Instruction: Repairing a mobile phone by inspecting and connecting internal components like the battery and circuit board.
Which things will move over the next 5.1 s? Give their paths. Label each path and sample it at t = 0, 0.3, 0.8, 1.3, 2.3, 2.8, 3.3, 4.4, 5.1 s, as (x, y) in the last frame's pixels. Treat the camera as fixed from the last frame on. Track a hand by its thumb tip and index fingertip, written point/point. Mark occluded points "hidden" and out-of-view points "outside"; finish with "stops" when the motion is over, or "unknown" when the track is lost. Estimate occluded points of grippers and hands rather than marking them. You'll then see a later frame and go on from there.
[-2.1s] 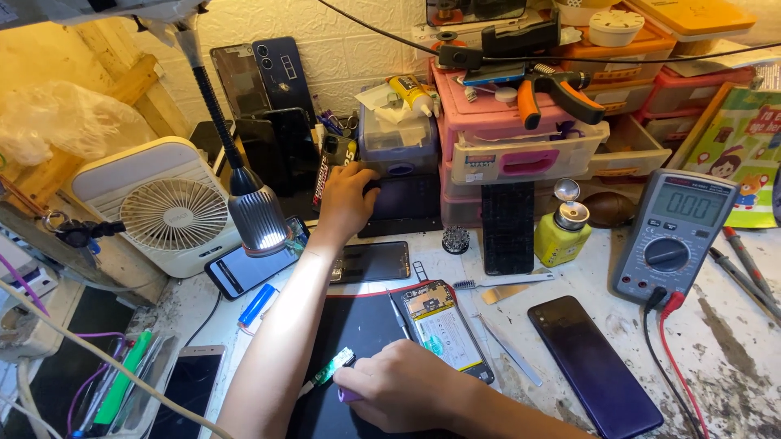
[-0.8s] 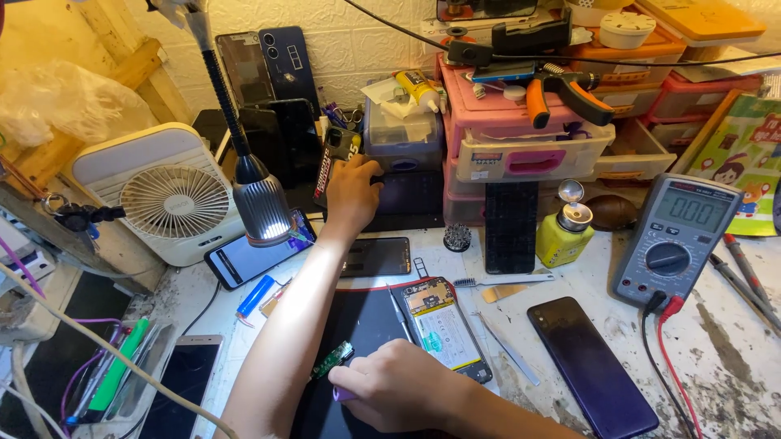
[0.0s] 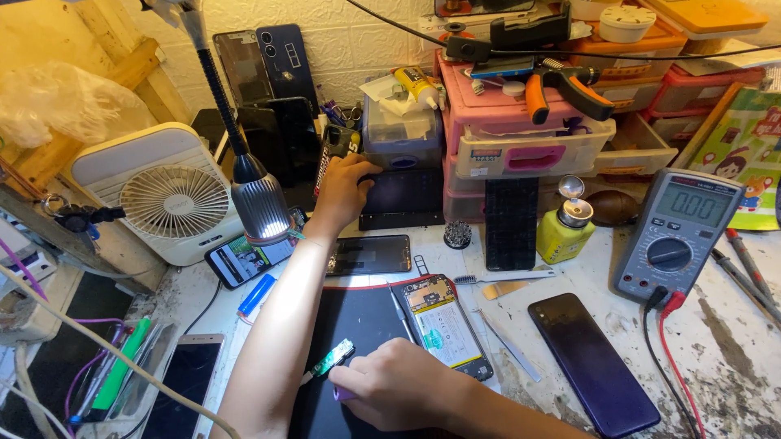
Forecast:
purple cylindrical battery: (344, 393) (344, 395) (343, 395) (342, 396) (342, 398) (341, 397) (341, 396) (342, 398) (429, 271)
left hand: (372, 183)/(381, 169) (372, 183)/(382, 170) (395, 182)/(382, 173) (402, 181)/(381, 170) (391, 186)/(380, 174) (400, 187)/(382, 176) (409, 186)/(385, 173) (372, 187)/(383, 171) (415, 283)/(435, 279)
right hand: (342, 395)/(349, 388) (342, 396)/(350, 389) (341, 394)/(348, 387) (341, 397)/(347, 389) (340, 398)/(345, 390) (338, 399)/(345, 391) (339, 401)/(350, 395) (338, 400)/(349, 394) (413, 275)/(415, 258)

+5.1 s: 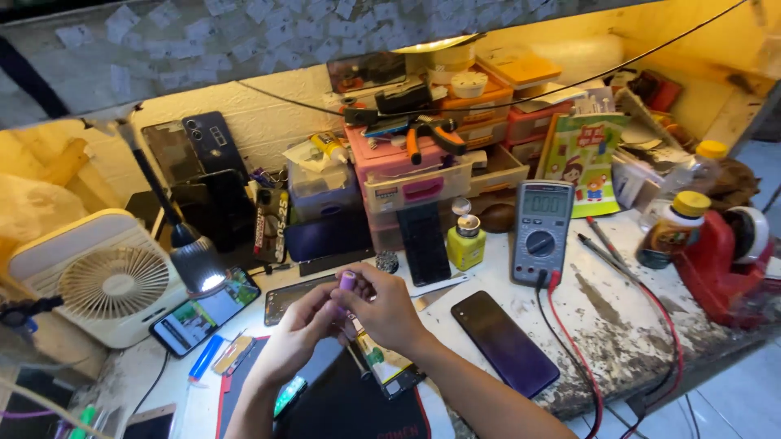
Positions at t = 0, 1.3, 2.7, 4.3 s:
purple cylindrical battery: (347, 285) (338, 294) (336, 295) (315, 341)
white charger adapter: hidden hidden (573, 122) (532, 397)
black cable with red and black test clips: hidden hidden (586, 112) (574, 428)
left hand: (335, 297)/(355, 292) (338, 305)/(341, 292) (334, 307)/(337, 291) (307, 345)/(322, 330)
right hand: (334, 291)/(335, 278) (474, 152)/(466, 146) (585, 119)/(584, 114) outside/(525, 421)

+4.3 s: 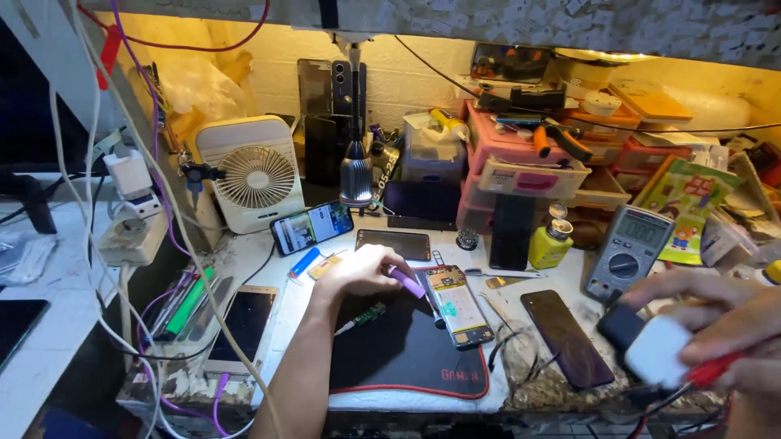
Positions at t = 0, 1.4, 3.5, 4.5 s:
purple cylindrical battery: (406, 282) (407, 324) stops
white charger adapter: (659, 350) (385, 243) (162, 233) (160, 222)
black cable with red and black test clips: (696, 378) (365, 269) outside (340, 430)
left hand: (400, 283)/(412, 276) (353, 223)/(364, 231) (157, 248)/(142, 225) (165, 234)/(138, 218)
right hand: (683, 387)/(646, 367) (393, 243)/(395, 244) outside outside

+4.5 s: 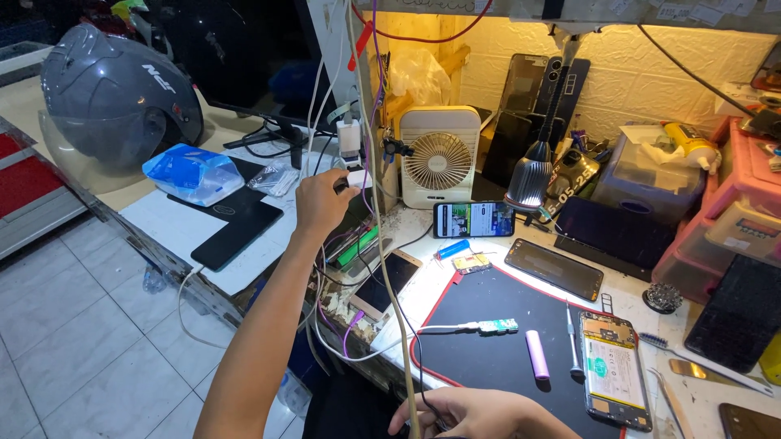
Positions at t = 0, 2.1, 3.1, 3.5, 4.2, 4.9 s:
black cable with red and black test clips: (430, 409) (429, 401) (458, 417) (446, 410) (486, 363) (471, 399)
left hand: (359, 189)/(347, 172) (356, 186)/(346, 167) outside/(470, 382) (388, 360)/(403, 349) (179, 323)/(189, 322) (351, 387)/(331, 346)
right hand: outside/(391, 431) (412, 435)/(386, 427) (424, 362)/(403, 375) (430, 378)/(403, 378) (503, 374)/(480, 386) (466, 416)/(454, 413)

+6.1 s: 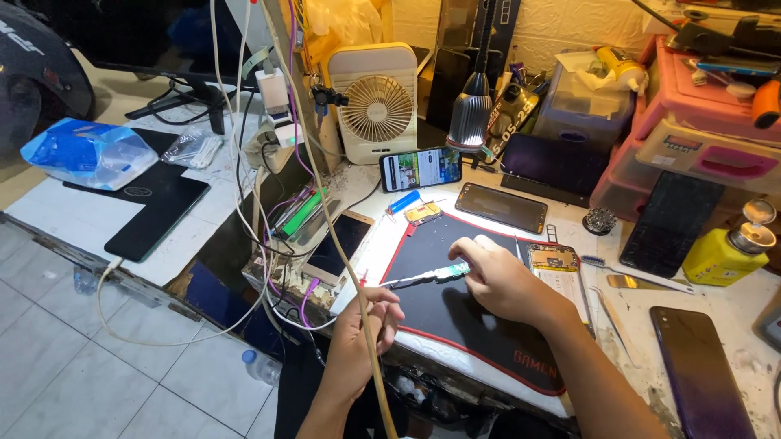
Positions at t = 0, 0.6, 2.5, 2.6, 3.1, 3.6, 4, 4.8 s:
purple cylindrical battery: (471, 285) (459, 280) (439, 364) (452, 385) (459, 358) (429, 297) (427, 292) (429, 289)
small green circuit board: (451, 272) (446, 277) (472, 274) stops
black cable with red and black test clips: (381, 287) (401, 259) hidden (398, 364) (387, 371) (364, 308) (378, 303) (389, 310)
left hand: (384, 300)/(398, 305) (424, 276)/(426, 273) unknown
right hand: (473, 276)/(451, 263) (447, 280)/(440, 272) (419, 389)/(408, 400) (447, 418)/(451, 424) (451, 401)/(449, 387) (419, 316)/(397, 295) (420, 310)/(399, 288) (424, 304)/(408, 289)

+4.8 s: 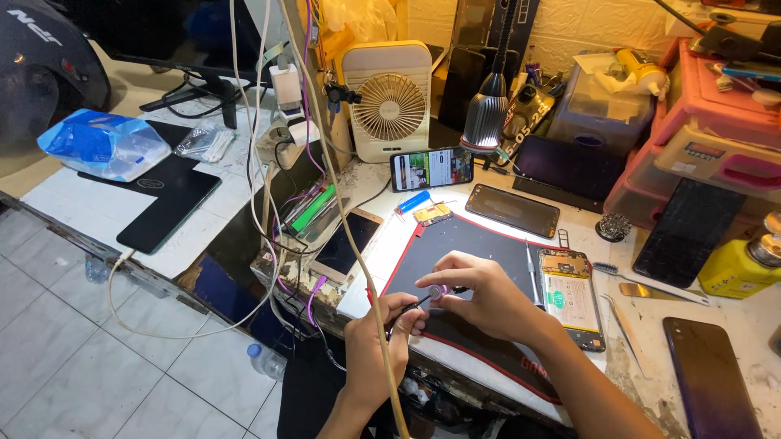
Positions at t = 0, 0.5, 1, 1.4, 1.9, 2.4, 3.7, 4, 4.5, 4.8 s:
purple cylindrical battery: (438, 291) (429, 290) (428, 294) (427, 297) (423, 305) stops
black cable with red and black test clips: (397, 311) (389, 302) (384, 302) (387, 301) stops
left hand: (417, 311)/(416, 301) (407, 304)/(409, 300) (399, 303)/(403, 299) (399, 304)/(403, 297) (398, 303)/(404, 294) (400, 310)/(407, 291) (392, 301)/(398, 310) (393, 299)/(399, 309) (396, 300)/(404, 303) (395, 299)/(400, 301)
right hand: (432, 305)/(417, 290) (429, 310)/(418, 276) (424, 310)/(417, 285) (422, 313)/(417, 293) (422, 318)/(423, 303) stops

